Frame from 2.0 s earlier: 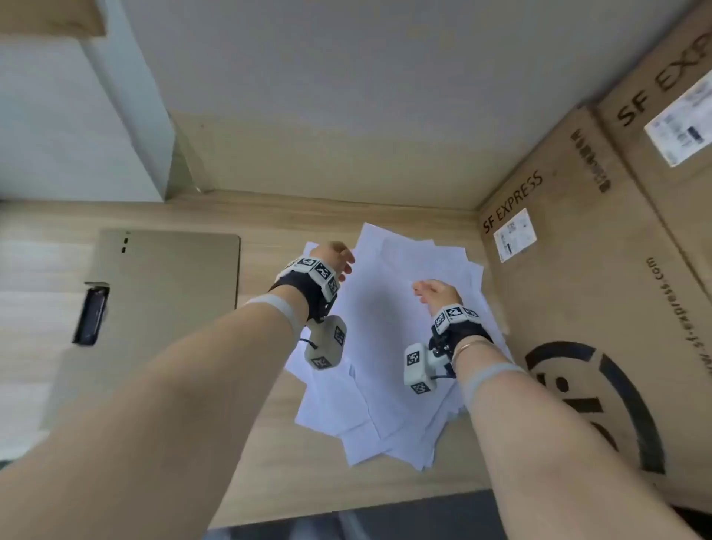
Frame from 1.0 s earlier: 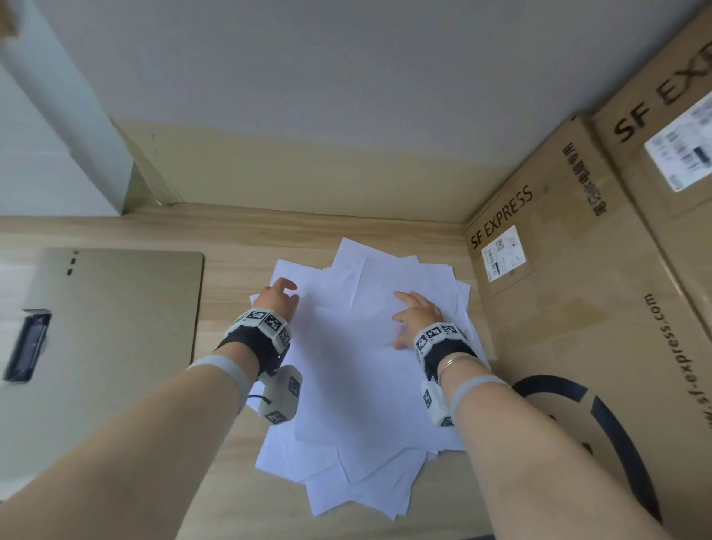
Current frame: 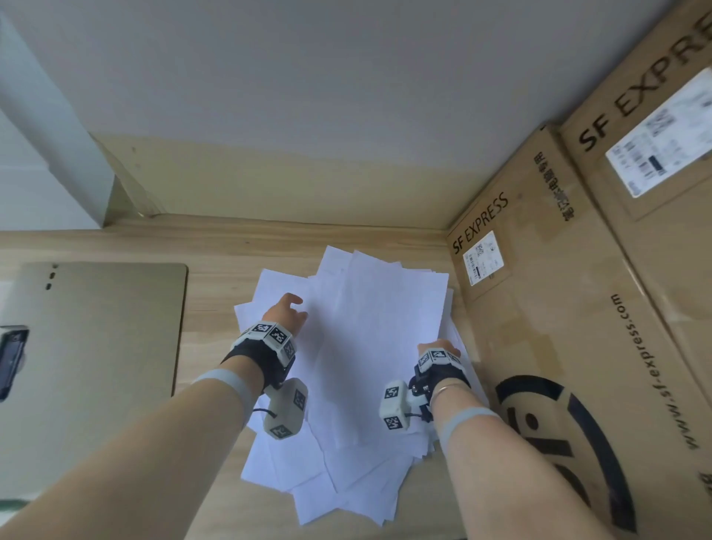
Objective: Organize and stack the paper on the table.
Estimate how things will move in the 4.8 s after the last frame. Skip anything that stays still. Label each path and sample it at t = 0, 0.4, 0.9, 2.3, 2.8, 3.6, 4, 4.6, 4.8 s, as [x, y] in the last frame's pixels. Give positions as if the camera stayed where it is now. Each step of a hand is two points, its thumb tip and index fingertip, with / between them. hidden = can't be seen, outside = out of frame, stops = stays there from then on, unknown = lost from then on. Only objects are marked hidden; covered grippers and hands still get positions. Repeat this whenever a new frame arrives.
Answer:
stack of white paper sheets: [373, 347] [365, 345] [369, 218] [295, 328] [292, 338] [296, 355] [264, 349] [278, 351] [280, 354]
loose white paper sheets: [350, 412] [350, 412] [350, 412] [393, 364] [396, 355] [400, 361] [382, 358] [390, 359] [389, 363]
left hand: [301, 312]/[299, 303] [315, 334]/[301, 301] [301, 259]/[292, 232] [258, 334]/[239, 334] [252, 344]/[232, 340] [248, 343]/[238, 345] [218, 356]/[213, 348] [236, 355]/[229, 348] [236, 355]/[229, 350]
right hand: [425, 355]/[422, 361] [393, 343]/[410, 343] [402, 266]/[406, 253] [424, 354]/[449, 344] [429, 349]/[443, 343] [352, 346]/[360, 333] [373, 358]/[406, 332] [419, 348]/[444, 353] [416, 352]/[442, 348]

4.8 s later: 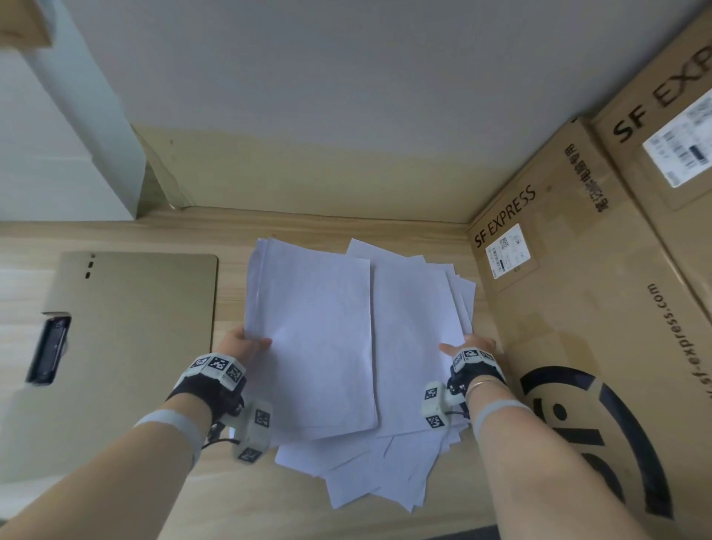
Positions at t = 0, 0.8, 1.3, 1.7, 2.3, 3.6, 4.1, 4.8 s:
stack of white paper sheets: [310, 343] [295, 345] [306, 345] [290, 341] [286, 340] [276, 361] [286, 361] [293, 348]
loose white paper sheets: [414, 354] [392, 320] [415, 359] [407, 358] [397, 356] [381, 332] [410, 356] [401, 369]
left hand: [268, 344]/[260, 339] [261, 348]/[256, 338] [263, 342]/[257, 336] [244, 344]/[239, 337] [239, 341]/[237, 331] [232, 362]/[229, 350] [241, 354]/[234, 346] [248, 343]/[238, 333]
right hand: [441, 343]/[466, 340] [438, 326]/[436, 324] [382, 348]/[391, 339] [370, 371]/[410, 342] [416, 348]/[427, 344] [431, 334]/[432, 336] [352, 346]/[358, 337] [414, 355]/[439, 352]

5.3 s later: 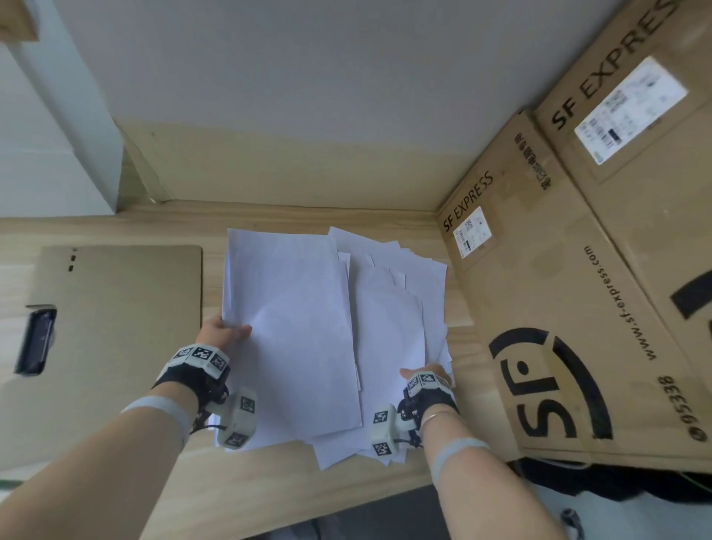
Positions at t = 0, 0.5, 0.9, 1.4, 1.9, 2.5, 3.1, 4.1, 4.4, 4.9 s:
stack of white paper sheets: [289, 336] [285, 346] [275, 349] [266, 350] [290, 323] [313, 238] [307, 233] [303, 242] [287, 293] [279, 308]
loose white paper sheets: [392, 345] [407, 309] [372, 308] [344, 304] [339, 360] [339, 360] [339, 360] [339, 360] [339, 360] [375, 334]
left hand: [249, 332]/[240, 324] [240, 340]/[233, 329] [236, 341]/[234, 327] [238, 337]/[234, 323] [258, 318]/[248, 314] [273, 238]/[248, 199] [232, 153]/[244, 160] [265, 264]/[258, 264] [248, 299]/[235, 303] [243, 319]/[234, 324]
right hand: [406, 372]/[426, 376] [467, 308]/[463, 303] [435, 294]/[426, 292] [414, 286]/[410, 283] [327, 304]/[364, 278] [349, 235]/[368, 213] [341, 245]/[355, 229] [333, 266]/[342, 265] [361, 308]/[368, 304] [379, 332]/[398, 327]

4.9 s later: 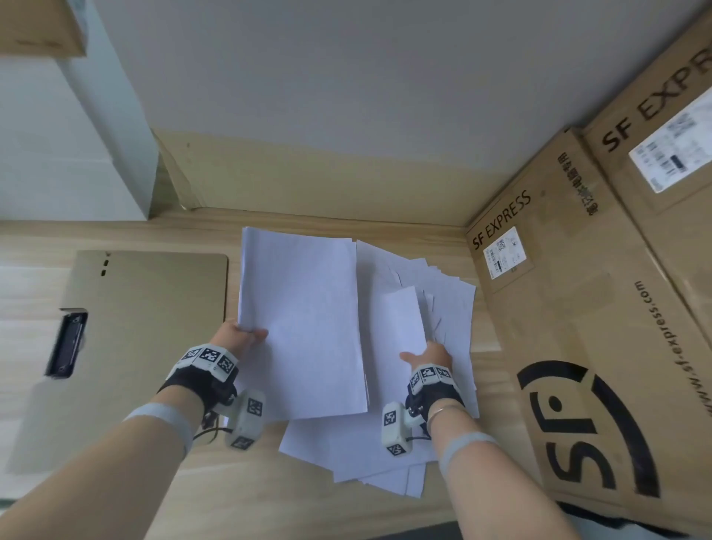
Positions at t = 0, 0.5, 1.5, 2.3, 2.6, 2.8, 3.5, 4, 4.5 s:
stack of white paper sheets: [301, 324] [296, 336] [303, 350] [292, 343] [289, 341] [287, 344] [287, 352] [275, 356] [287, 350]
loose white paper sheets: [400, 362] [399, 368] [415, 353] [399, 350] [395, 365] [393, 371] [408, 344] [351, 349] [409, 342]
left hand: [265, 333]/[255, 337] [261, 344]/[251, 347] [269, 334]/[255, 336] [252, 341]/[245, 340] [248, 338]/[239, 336] [246, 343]/[238, 340] [246, 354]/[232, 351] [246, 351]/[233, 349] [247, 343]/[238, 339]
right hand: [401, 354]/[421, 349] [418, 353]/[429, 341] [364, 332]/[358, 328] [383, 358]/[398, 357] [412, 351]/[412, 350] [409, 351]/[419, 348] [462, 324]/[458, 329] [388, 323]/[388, 320] [381, 342]/[399, 334]

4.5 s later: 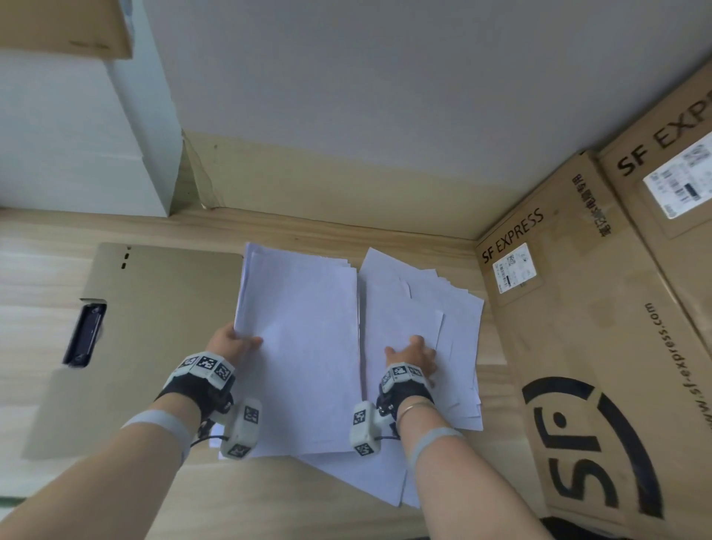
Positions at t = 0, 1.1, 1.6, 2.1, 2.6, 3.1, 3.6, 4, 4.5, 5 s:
stack of white paper sheets: [298, 352] [282, 350] [282, 351] [282, 347] [283, 345] [285, 350] [280, 352] [300, 340] [359, 237] [340, 277]
loose white paper sheets: [417, 351] [410, 321] [404, 355] [393, 351] [398, 357] [401, 342] [373, 326] [380, 407] stops
left hand: [260, 343]/[251, 339] [243, 344]/[234, 335] [241, 342]/[235, 334] [242, 342]/[235, 333] [245, 338]/[238, 328] [248, 344]/[240, 334] [251, 344]/[240, 339] [273, 343]/[265, 332] [312, 276]/[304, 250] [304, 282]/[296, 257]
right hand: [389, 350]/[407, 342] [466, 339]/[466, 340] [416, 365]/[426, 390] [403, 335]/[426, 305] [392, 361]/[413, 356] [442, 344]/[440, 342] [426, 332]/[424, 332] [350, 351]/[350, 322] [398, 260]/[405, 245] [366, 283]/[383, 273]

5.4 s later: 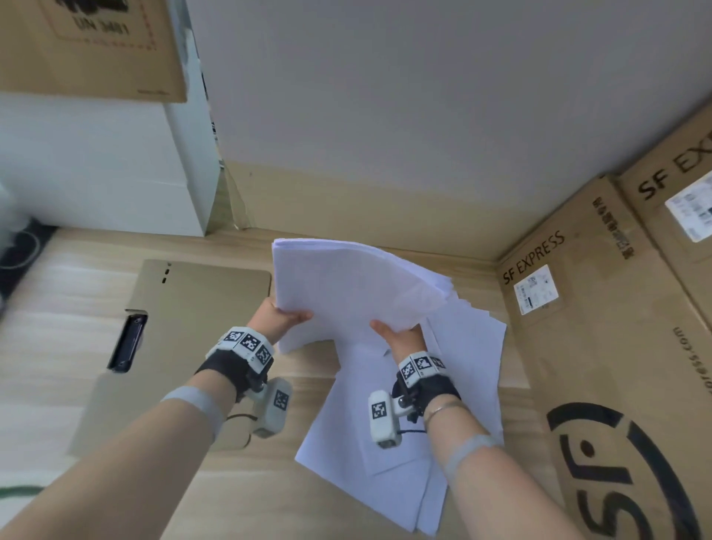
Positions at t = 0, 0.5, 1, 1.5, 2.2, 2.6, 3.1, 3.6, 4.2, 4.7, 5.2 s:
stack of white paper sheets: [350, 292] [325, 342] [319, 352] [324, 362] [323, 370] [321, 369] [319, 367] [326, 366] [328, 340] [331, 333] [329, 350]
loose white paper sheets: [406, 406] [406, 406] [425, 385] [432, 407] [429, 414] [424, 407] [431, 364] [442, 362] [437, 368] [436, 353] [429, 374]
left hand: [320, 318]/[313, 303] [292, 341]/[284, 344] [288, 352]/[279, 356] [292, 361]/[282, 363] [294, 368]/[284, 372] [291, 367]/[278, 370] [289, 364]/[278, 368] [300, 355]/[289, 359] [295, 345]/[294, 340] [297, 337]/[296, 329] [300, 349]/[290, 351]
right hand: [366, 320]/[385, 318] [400, 342]/[404, 339] [427, 365]/[441, 359] [422, 415]/[442, 423] [434, 425]/[469, 425] [451, 405]/[466, 408] [481, 352]/[477, 355] [377, 349]/[379, 354] [441, 314]/[458, 298] [459, 320]/[472, 316] [450, 362]/[469, 361]

